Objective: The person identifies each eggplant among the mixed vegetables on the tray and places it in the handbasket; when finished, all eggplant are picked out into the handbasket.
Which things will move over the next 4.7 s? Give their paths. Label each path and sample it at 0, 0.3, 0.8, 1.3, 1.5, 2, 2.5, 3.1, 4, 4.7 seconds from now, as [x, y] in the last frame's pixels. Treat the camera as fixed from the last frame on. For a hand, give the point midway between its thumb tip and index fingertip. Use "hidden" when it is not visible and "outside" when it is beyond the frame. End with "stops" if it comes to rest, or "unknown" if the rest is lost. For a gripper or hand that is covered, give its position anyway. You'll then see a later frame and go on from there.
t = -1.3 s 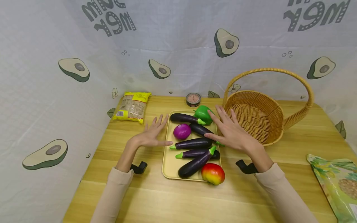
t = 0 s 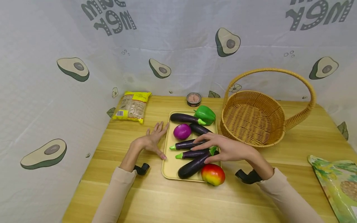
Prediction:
dark purple eggplant: [195, 165] [195, 165] [194, 165] [195, 164] [196, 161] [213, 136] [248, 107] [257, 105] [252, 111] [251, 111]
right hand: [205, 157] [203, 162] [202, 165] [202, 164] [203, 161] [224, 136] [261, 106] [266, 102] [261, 108] [260, 107]

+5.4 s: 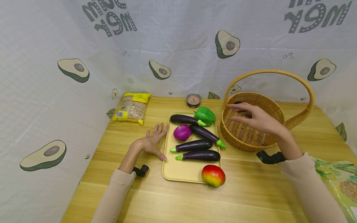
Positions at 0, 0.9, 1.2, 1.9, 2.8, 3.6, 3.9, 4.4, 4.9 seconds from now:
dark purple eggplant: [206, 134] [206, 134] [206, 134] [205, 134] [206, 134] [214, 128] [221, 124] [240, 113] [253, 116]
right hand: [238, 113] [214, 134] [214, 133] [213, 132] [215, 134] [224, 128] [232, 123] [252, 111] [262, 113]

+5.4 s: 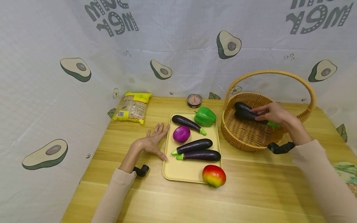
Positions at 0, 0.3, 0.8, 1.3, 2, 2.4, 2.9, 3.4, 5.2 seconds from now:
dark purple eggplant: [254, 118] [251, 115] [248, 115] [247, 116] [243, 120] stops
right hand: [263, 115] [259, 112] [255, 113] [255, 114] [254, 118] [254, 114] [242, 111] [216, 113] [186, 119]

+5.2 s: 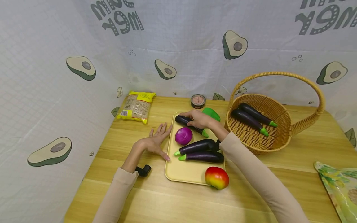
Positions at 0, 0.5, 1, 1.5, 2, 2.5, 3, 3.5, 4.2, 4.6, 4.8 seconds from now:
dark purple eggplant: [191, 124] [191, 124] [193, 121] [214, 118] [249, 121] [255, 121] [249, 125] [249, 127] [249, 128] stops
right hand: [189, 120] [189, 120] [191, 117] [212, 113] [245, 114] [252, 115] [246, 120] [248, 123] [250, 122] [247, 120] [246, 116]

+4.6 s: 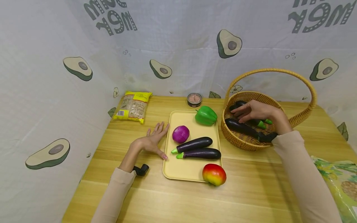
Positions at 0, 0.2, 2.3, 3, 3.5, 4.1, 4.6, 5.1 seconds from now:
dark purple eggplant: [193, 144] [193, 144] [193, 144] [194, 146] [202, 138] [229, 118] [248, 113] [252, 116]
right hand: [242, 117] [241, 114] [204, 143] [206, 144] [217, 137] [245, 116] [262, 111] [265, 113]

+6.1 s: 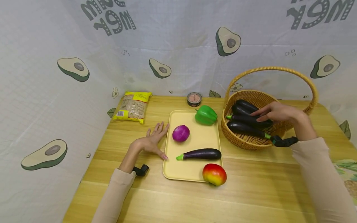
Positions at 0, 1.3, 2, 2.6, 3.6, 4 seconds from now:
right hand: [262, 118] [262, 124] [243, 119] [218, 142] [213, 155] [213, 155]

